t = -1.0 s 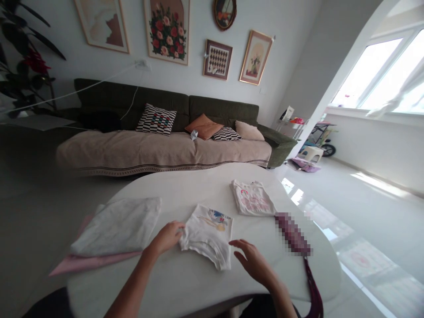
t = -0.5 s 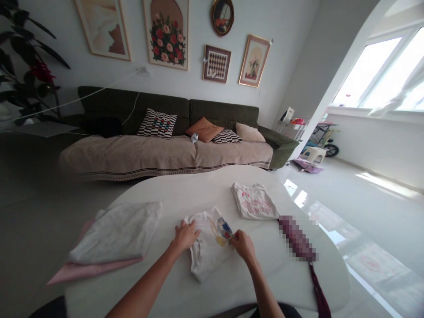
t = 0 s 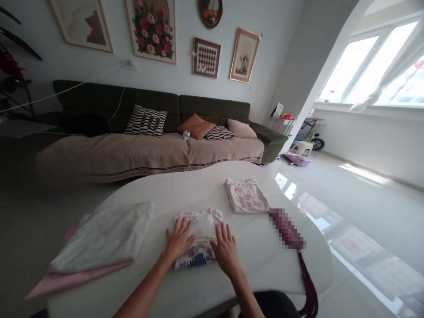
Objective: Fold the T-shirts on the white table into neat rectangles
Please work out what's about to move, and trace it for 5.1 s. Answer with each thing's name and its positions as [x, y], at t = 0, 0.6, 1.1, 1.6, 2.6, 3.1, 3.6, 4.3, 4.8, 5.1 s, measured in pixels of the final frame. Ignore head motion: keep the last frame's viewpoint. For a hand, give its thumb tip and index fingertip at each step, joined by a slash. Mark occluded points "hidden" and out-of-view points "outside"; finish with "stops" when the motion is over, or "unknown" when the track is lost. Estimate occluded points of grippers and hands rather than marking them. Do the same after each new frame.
white T-shirt with blue and yellow cartoon print: [198, 237] [207, 238] [249, 194] stops
light grey T-shirt with blue lettering: [107, 236] [107, 236] [107, 236] [106, 234] [196, 243] [209, 210] [169, 313] [212, 151] [191, 235] [192, 234]
left hand: [193, 232]/[193, 219] [193, 230]/[193, 228] [222, 192]/[219, 189] [127, 229]/[121, 226] [200, 242]/[208, 228] [209, 174]/[208, 172] [211, 145]/[203, 142] [153, 144]/[155, 142] [158, 286]/[164, 281] [157, 258]/[166, 246]
right hand: [212, 244]/[214, 231] [226, 228]/[223, 226] [261, 186]/[266, 177] [242, 207]/[241, 202] [215, 238]/[210, 228] [238, 187]/[230, 184] [240, 211]/[212, 205] [269, 128]/[269, 125] [237, 252]/[232, 253] [237, 245]/[237, 247]

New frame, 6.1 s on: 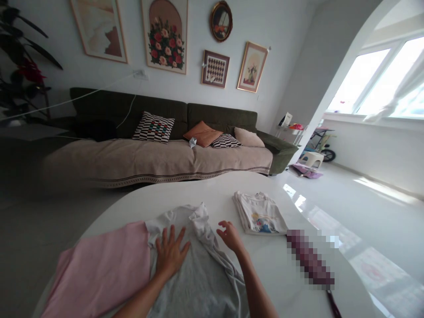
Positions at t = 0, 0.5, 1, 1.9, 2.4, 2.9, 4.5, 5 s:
light grey T-shirt with blue lettering: [197, 268] [192, 270] [192, 270] [201, 259] [201, 259] [201, 273] [217, 261] [213, 259]
right hand: [217, 235]/[214, 229] [200, 240]/[199, 235] [202, 238]/[202, 240] [210, 237]/[214, 222] [157, 314]/[172, 275] outside [198, 308]/[201, 282] unknown

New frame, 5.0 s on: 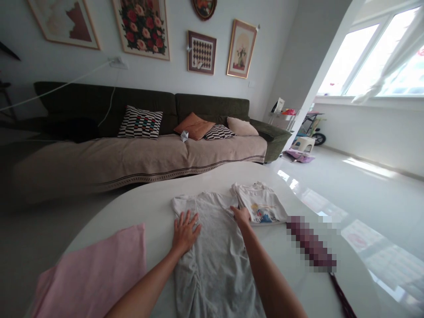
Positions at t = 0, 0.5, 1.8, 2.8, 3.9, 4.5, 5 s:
light grey T-shirt with blue lettering: [215, 256] [212, 253] [207, 270] [202, 259] [208, 272] outside [203, 281]

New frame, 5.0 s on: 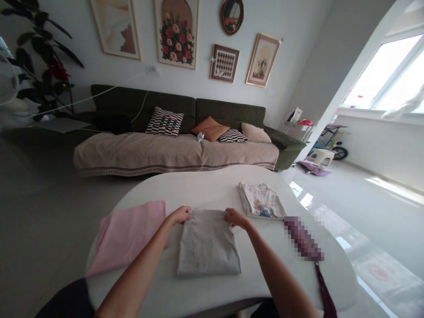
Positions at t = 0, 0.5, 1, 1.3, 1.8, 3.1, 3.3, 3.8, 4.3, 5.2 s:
light grey T-shirt with blue lettering: [208, 243] [208, 243] [215, 206] [212, 231] [215, 231] [265, 206] [261, 198] stops
pink T-shirt with colorful print: [128, 233] [128, 233] [128, 233] [128, 233] [128, 233] [128, 233] [128, 233] [130, 233] [204, 265] [218, 242]
left hand: [195, 220]/[195, 217] [189, 217]/[190, 212] [190, 212]/[191, 209] [195, 249]/[198, 242] [203, 233]/[203, 234] [254, 199]/[247, 190] [246, 192]/[236, 184] [159, 230]/[153, 223] [197, 246]/[203, 235] [200, 221]/[191, 223]
right hand: [222, 218]/[222, 219] [220, 213]/[222, 210] [243, 214]/[240, 207] [240, 254]/[230, 246] [218, 259]/[217, 264] [290, 203]/[288, 201] [276, 195]/[279, 188] [253, 214]/[254, 207] [232, 245]/[228, 230] [284, 217]/[281, 213]

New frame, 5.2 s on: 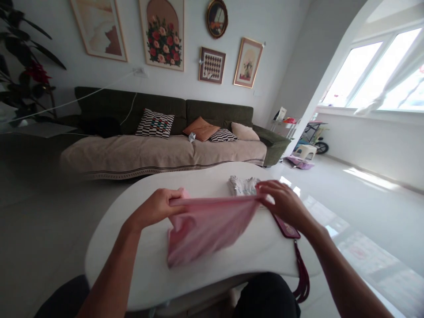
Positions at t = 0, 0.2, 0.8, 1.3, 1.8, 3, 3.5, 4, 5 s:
pink T-shirt with colorful print: [207, 224] [223, 191] [216, 201] [205, 168] [198, 224] [194, 218] stops
phone in maroon case with strap: [287, 227] [287, 227] [287, 227] [287, 227] [287, 227] [317, 244] [306, 259] [277, 299] [267, 274]
left hand: [189, 206]/[183, 210] [177, 173]/[174, 175] [142, 139]/[140, 136] [134, 158]/[137, 152] [163, 260]/[167, 253] [196, 228]/[194, 216] [212, 234]/[218, 231] [233, 284]/[253, 264] outside/[252, 265]
right hand: [258, 199]/[257, 196] [290, 159]/[289, 154] [311, 155]/[310, 158] [282, 171]/[281, 164] [249, 247]/[244, 244] [321, 245]/[316, 238] unknown

